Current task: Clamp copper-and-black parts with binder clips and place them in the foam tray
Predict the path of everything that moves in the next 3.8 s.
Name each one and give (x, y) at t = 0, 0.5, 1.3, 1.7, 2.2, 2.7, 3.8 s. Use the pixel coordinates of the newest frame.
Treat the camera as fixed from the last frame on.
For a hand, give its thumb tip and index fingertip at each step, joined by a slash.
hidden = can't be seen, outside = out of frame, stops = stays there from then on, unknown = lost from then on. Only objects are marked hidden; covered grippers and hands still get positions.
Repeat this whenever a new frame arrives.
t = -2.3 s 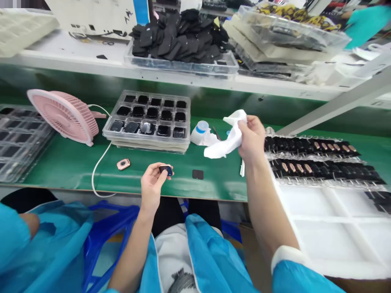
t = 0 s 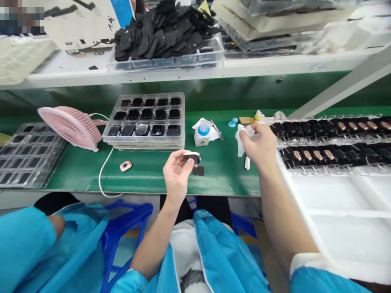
copper-and-black watch case: (192, 157) (189, 161) (176, 164) (171, 166) (170, 165) (172, 168) (168, 176)
white wiping cloth: (244, 138) (248, 150) (207, 135) (208, 136) (212, 144) (214, 144) (219, 170)
left hand: (194, 158)/(189, 154) (192, 160)/(187, 156) (177, 165)/(174, 160) (172, 166)/(169, 161) (172, 164)/(169, 160) (173, 169)/(170, 164) (171, 176)/(167, 169)
right hand: (243, 133)/(243, 131) (255, 141)/(255, 135) (205, 133)/(205, 130) (204, 126)/(207, 126) (202, 128)/(207, 130) (204, 128)/(207, 129) (211, 148)/(214, 152)

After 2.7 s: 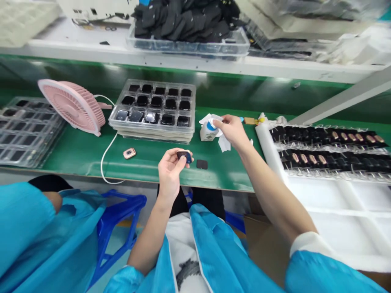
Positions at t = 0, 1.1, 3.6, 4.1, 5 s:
copper-and-black watch case: (185, 156) (181, 163) (186, 172) (180, 167) (183, 173)
white wiping cloth: (222, 138) (232, 159) hidden (248, 135) (248, 135)
left hand: (187, 157)/(183, 153) (186, 164)/(180, 157) (189, 171)/(184, 166) (181, 166)/(177, 163) (188, 177)/(186, 170)
right hand: (213, 123)/(216, 124) (227, 139)/(225, 145) unknown

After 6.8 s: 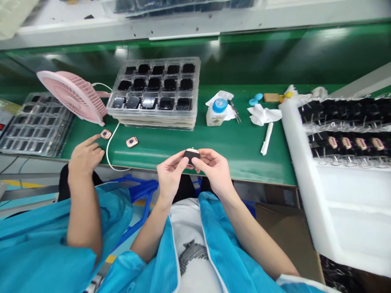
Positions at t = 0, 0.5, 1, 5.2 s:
copper-and-black watch case: (191, 155) (190, 158) (190, 159) (173, 148)
black square pad: (191, 157) (190, 162) (190, 165) (166, 148)
left hand: (188, 158)/(187, 150) (187, 159)/(186, 154) (187, 160)/(185, 154) (176, 146)/(176, 144)

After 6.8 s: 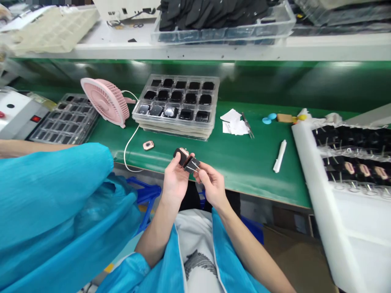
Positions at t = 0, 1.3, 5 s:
copper-and-black watch case: (182, 155) (191, 160) (185, 155)
black square pad: (180, 157) (188, 162) (185, 157)
left hand: (179, 152)/(182, 151) (192, 157)/(192, 154) (192, 155)/(190, 154)

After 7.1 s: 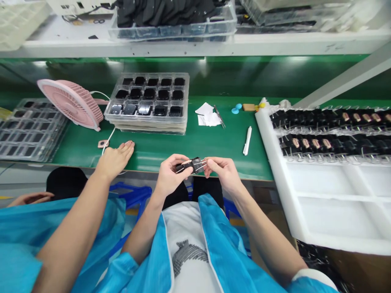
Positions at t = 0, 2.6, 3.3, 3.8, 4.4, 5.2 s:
copper-and-black watch case: (184, 166) (196, 151) (185, 159) (185, 156) (178, 162) (177, 158)
left hand: (197, 169)/(191, 162) (199, 154)/(195, 148) (184, 161)/(183, 159) (186, 159)/(184, 154) (179, 163)/(180, 160) (175, 162)/(175, 160)

